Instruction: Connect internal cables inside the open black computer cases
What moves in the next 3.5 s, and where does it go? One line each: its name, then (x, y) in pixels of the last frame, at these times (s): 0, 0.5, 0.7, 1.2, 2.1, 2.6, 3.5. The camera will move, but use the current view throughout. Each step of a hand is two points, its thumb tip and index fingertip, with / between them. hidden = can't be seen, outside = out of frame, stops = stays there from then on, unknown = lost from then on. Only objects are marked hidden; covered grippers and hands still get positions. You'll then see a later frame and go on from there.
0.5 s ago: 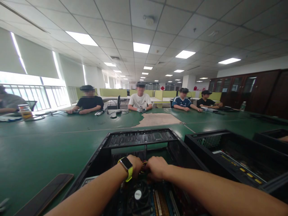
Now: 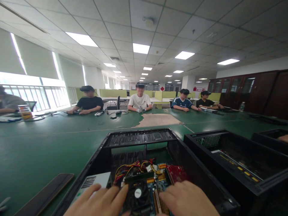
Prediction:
black computer case with blue motherboard and red card: (144, 177) (139, 153) (143, 124) (143, 116) stops
black computer case with black fan and yellow labels: (234, 165) (234, 165) (234, 165) (232, 163) (148, 188) stops
left hand: (121, 209)/(132, 190) (131, 176)/(132, 161) (143, 142)/(143, 127) (124, 169)/(125, 164) (137, 165)/(137, 165) unknown
right hand: (157, 207)/(166, 203) (154, 162)/(151, 156) (153, 131)/(155, 124) (208, 156)/(210, 147) (146, 167)/(148, 163) (167, 159)/(164, 159) (162, 154)/(166, 149)

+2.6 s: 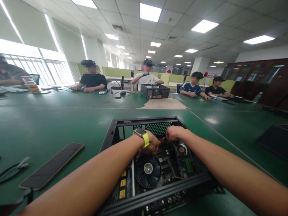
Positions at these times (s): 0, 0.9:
right hand: (173, 141)/(170, 140) (168, 136)/(172, 132)

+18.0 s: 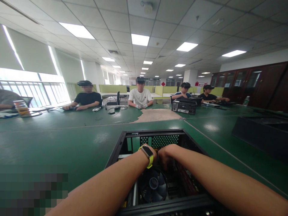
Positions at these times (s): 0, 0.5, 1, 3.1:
black computer case with yellow labels and red card: (160, 174) (154, 176) (149, 129) (141, 101)
left hand: (150, 170)/(153, 165) outside/(168, 194) (142, 149)/(147, 135) unknown
right hand: (168, 174)/(166, 169) (161, 169)/(157, 157) (154, 139)/(154, 130) (158, 171)/(155, 169)

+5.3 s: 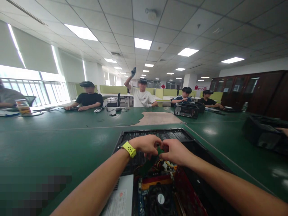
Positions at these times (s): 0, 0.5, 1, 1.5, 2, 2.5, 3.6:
green RAM stick: (151, 162) (149, 155) (148, 148) (146, 141) hidden hidden hidden
green RAM stick: hidden hidden hidden hidden hidden (199, 150) (182, 154)
right hand: (162, 153)/(163, 150) (94, 152)/(102, 119) (161, 142)/(161, 151) (154, 165)/(152, 166) (148, 173)/(148, 174) (196, 134)/(198, 139) (171, 173)/(168, 169)

